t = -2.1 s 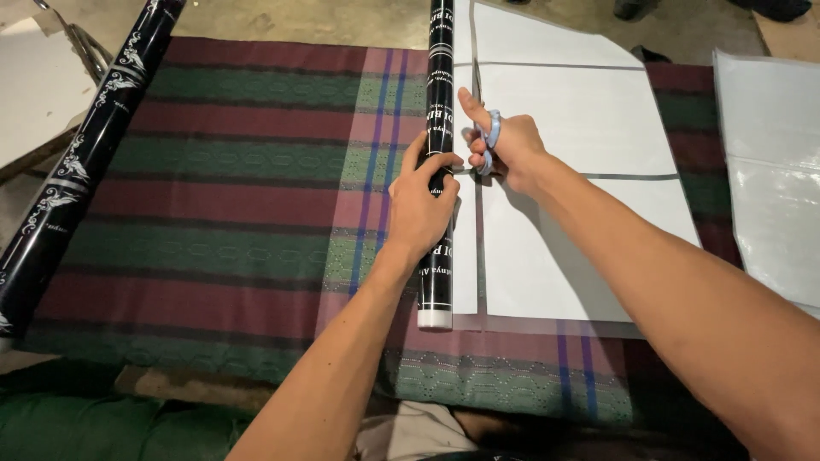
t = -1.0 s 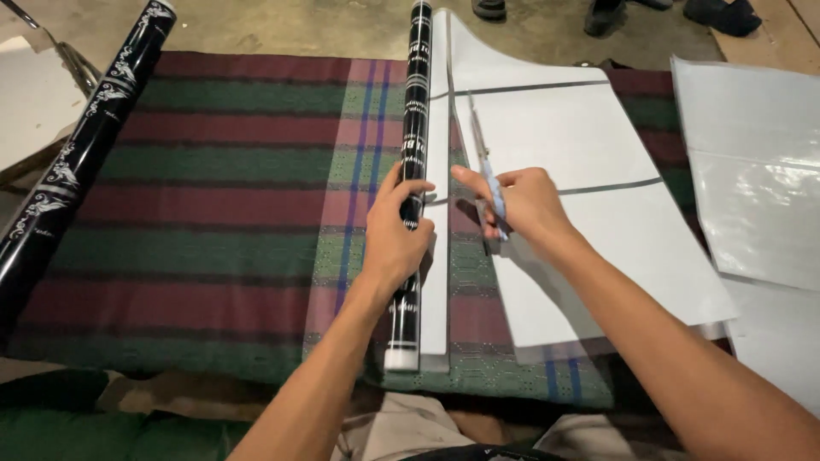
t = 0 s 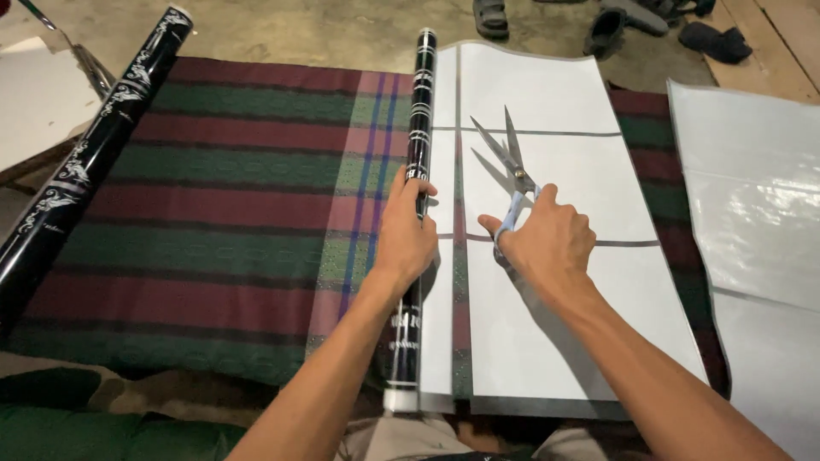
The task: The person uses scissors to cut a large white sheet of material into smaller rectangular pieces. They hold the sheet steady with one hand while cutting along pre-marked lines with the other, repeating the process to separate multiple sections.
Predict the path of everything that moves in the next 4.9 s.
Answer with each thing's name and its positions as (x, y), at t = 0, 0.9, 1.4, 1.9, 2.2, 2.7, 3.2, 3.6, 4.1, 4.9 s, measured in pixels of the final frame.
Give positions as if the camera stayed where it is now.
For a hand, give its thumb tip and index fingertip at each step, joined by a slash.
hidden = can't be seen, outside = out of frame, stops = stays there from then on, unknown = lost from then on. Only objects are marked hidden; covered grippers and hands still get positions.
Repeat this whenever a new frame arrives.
blue-handled scissors: (520, 178) (513, 163) (497, 207) (477, 189) (472, 189) (468, 186) (469, 177) (468, 163) (467, 155) (464, 144)
left hand: (423, 220)/(435, 196) (427, 189)/(433, 157) stops
right hand: (482, 220)/(542, 215) (479, 203)/(534, 197) (475, 177)/(478, 227) (462, 154)/(457, 208) (444, 154)/(451, 200) (443, 149)/(451, 197) (444, 142)/(451, 185) (445, 125)/(452, 175) (445, 118)/(452, 169) (442, 108)/(454, 155)

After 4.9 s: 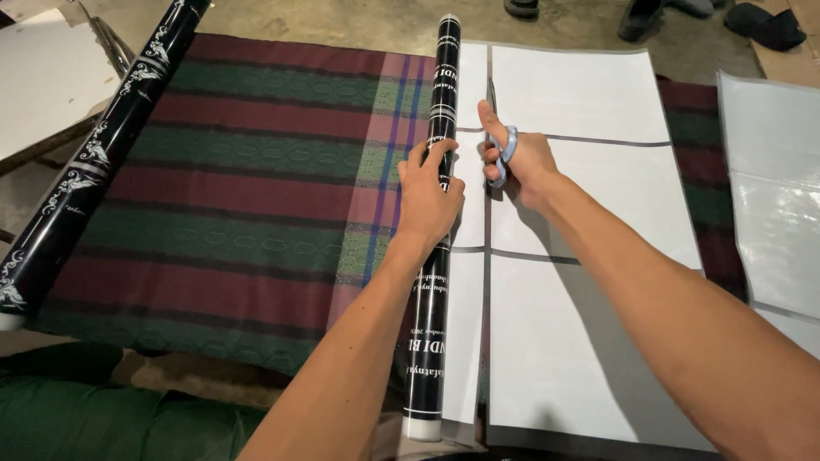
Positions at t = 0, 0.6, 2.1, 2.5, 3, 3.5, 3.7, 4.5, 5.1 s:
blue-handled scissors: (497, 138) (499, 134) (521, 202) (506, 188) (501, 156) (499, 148) (499, 147) (502, 136) (502, 124)
black printed roll with white lettering: (437, 190) (438, 189) (425, 231) stops
right hand: (476, 99)/(484, 149) (475, 97)/(487, 145) (499, 173)/(501, 215) (491, 146)/(486, 197) (487, 117)/(481, 169) (476, 112)/(481, 161) (476, 112)/(483, 160) (480, 101)/(484, 151) (481, 87)/(484, 138)

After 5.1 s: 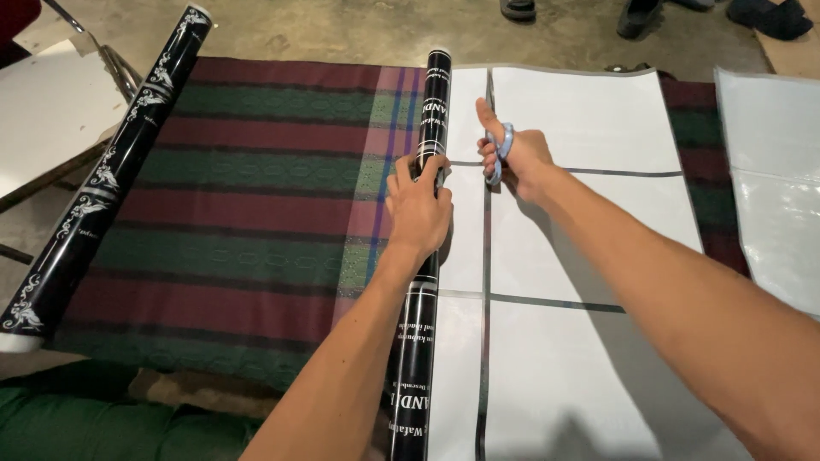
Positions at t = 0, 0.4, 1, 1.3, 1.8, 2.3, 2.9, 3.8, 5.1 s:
blue-handled scissors: (496, 133) (495, 127) (501, 122) (548, 137) (646, 185) (708, 209) outside outside outside
black printed roll with white lettering: (425, 237) (426, 237) (425, 238) (425, 235) (437, 215) stops
white three-panel laminated sheet: (589, 230) (589, 230) (589, 230) (589, 230) (587, 237) (599, 238) (704, 219) outside outside
left hand: (438, 191)/(446, 169) (438, 190)/(446, 168) (438, 190)/(446, 168) (463, 193)/(453, 161) (514, 239)/(512, 197) (520, 236)/(491, 195) (626, 194)/(635, 201) (758, 233)/(753, 223) (782, 270)/(759, 241)
right hand: (474, 98)/(479, 148) (469, 91)/(479, 137) (470, 100)/(487, 139) (542, 180)/(548, 190) (611, 235)/(671, 204) (672, 258)/(730, 243) (807, 246)/outside outside outside

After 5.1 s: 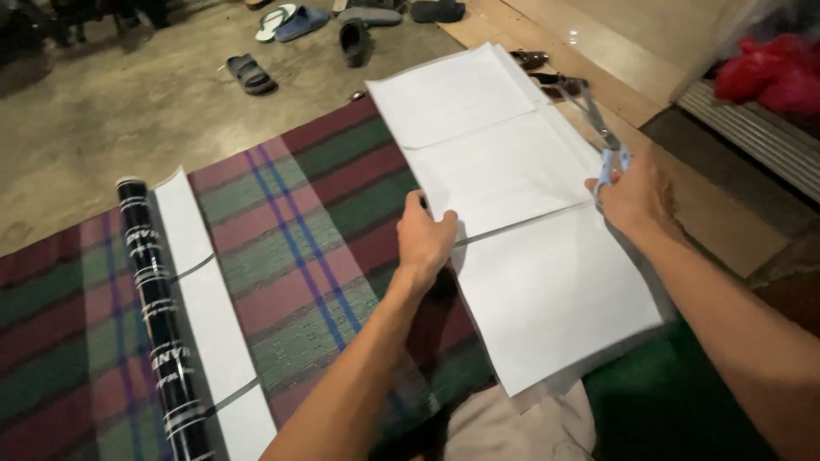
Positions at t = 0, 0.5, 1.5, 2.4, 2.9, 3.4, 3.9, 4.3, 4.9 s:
blue-handled scissors: (609, 138) (629, 122) (543, 124) (235, 310) (304, 214) (275, 251) (275, 250) (289, 213) (288, 221)
black printed roll with white lettering: (159, 329) (159, 329) (159, 329) (160, 362) (202, 294) (188, 307) (192, 306) (198, 248) (178, 234)
left hand: (444, 215)/(432, 198) (448, 212)/(434, 187) (401, 225)/(379, 225) (170, 361)/(133, 325) (205, 277)/(183, 253) (226, 324)/(167, 288) (227, 334)/(172, 292) (247, 271)/(195, 249) (244, 301)/(189, 265)
right hand: (587, 184)/(617, 165) (598, 171)/(635, 152) (519, 169)/(553, 149) (246, 370)/(258, 336) (314, 255)/(325, 234) (277, 302)/(299, 260) (291, 294)/(299, 260) (295, 263)/(314, 233) (292, 269)/(309, 238)

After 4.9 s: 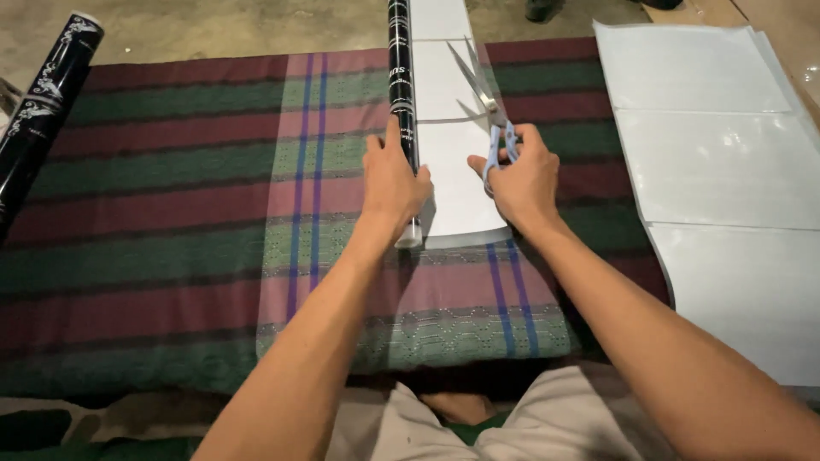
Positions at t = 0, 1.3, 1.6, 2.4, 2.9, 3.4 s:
blue-handled scissors: (496, 115) (528, 134) (536, 131) (558, 134) (611, 130) (618, 124)
black printed roll with white lettering: (401, 83) (365, 76) (363, 76) (326, 72) (365, 67) (351, 67)
left hand: (420, 174)/(390, 120) (397, 150)/(356, 130) (382, 151)/(360, 116) (338, 169)/(310, 131) (375, 156)/(348, 129) (367, 169)/(367, 130)
right hand: (475, 163)/(504, 142) (509, 179)/(530, 159) (516, 177)/(539, 158) (533, 180)/(558, 159) (580, 175)/(611, 158) (591, 169)/(621, 152)

